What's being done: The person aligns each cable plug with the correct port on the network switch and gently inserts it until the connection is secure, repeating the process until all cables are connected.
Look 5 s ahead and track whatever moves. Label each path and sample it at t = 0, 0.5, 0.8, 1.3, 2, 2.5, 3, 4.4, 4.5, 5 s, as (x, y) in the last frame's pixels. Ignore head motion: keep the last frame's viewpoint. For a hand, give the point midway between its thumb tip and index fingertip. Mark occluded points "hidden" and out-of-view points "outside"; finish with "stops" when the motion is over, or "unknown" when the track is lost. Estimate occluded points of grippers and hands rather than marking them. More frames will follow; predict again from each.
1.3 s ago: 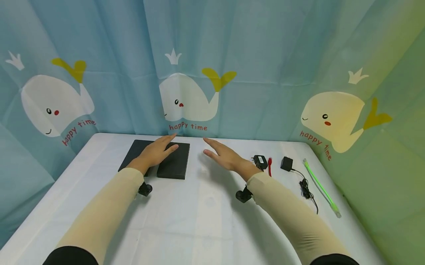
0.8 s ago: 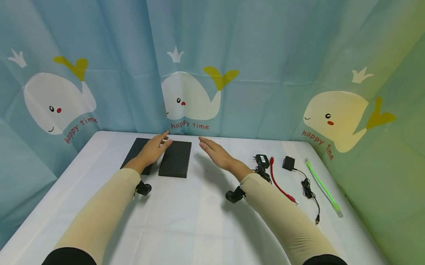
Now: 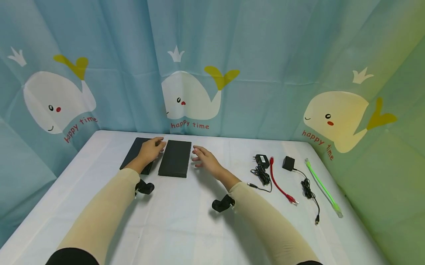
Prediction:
black network switch: (175, 158) (175, 158) (175, 158) (175, 158) (178, 158) (182, 159) (187, 160) (202, 161) stops
left hand: (172, 139) (174, 144) (174, 145) (175, 147) (177, 147) (181, 148) (185, 150) (200, 151) stops
right hand: (202, 148) (198, 155) (196, 157) (195, 159) (197, 160) (202, 161) (207, 162) (222, 165) stops

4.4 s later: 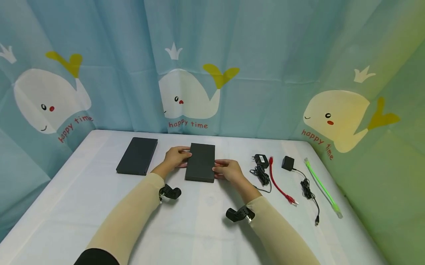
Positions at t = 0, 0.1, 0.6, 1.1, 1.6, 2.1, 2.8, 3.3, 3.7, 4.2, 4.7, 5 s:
left hand: (199, 151) (200, 151) (199, 154) (198, 161) (198, 162) (198, 162) (198, 162) (200, 161) stops
right hand: (221, 165) (222, 165) (222, 165) (222, 165) (223, 164) (222, 151) (223, 152) (226, 154) (229, 155) (230, 157) (230, 147) (224, 146)

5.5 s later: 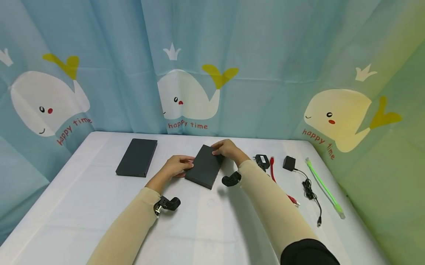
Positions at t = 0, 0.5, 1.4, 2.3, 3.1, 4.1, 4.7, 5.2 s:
left hand: (202, 162) (200, 169) (199, 166) (198, 161) (192, 166) (195, 166) (196, 161) (198, 157)
right hand: (220, 150) (220, 150) (222, 150) (227, 153) (228, 154) (229, 154) (231, 155) (234, 157)

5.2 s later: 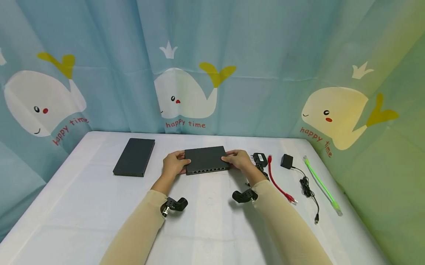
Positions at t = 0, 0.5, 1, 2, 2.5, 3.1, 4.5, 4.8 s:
left hand: (196, 156) (197, 152) (198, 151) stops
right hand: (232, 156) (233, 157) (234, 158) (235, 154) (235, 154) (239, 155) (257, 187) (257, 187)

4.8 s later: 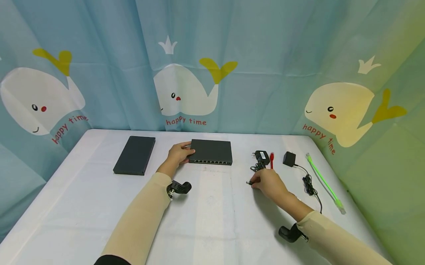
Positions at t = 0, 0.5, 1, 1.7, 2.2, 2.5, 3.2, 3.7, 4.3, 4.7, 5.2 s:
right hand: (259, 186) (259, 184) (253, 179) (244, 175) (241, 173) (240, 172) (238, 170) stops

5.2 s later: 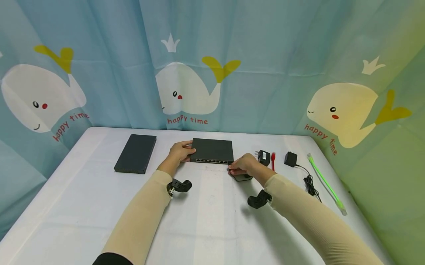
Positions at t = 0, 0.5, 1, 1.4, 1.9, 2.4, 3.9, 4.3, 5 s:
right hand: (237, 167) (239, 166) (239, 166) (238, 168) (239, 167) (239, 166) (246, 157) (270, 147) (278, 152)

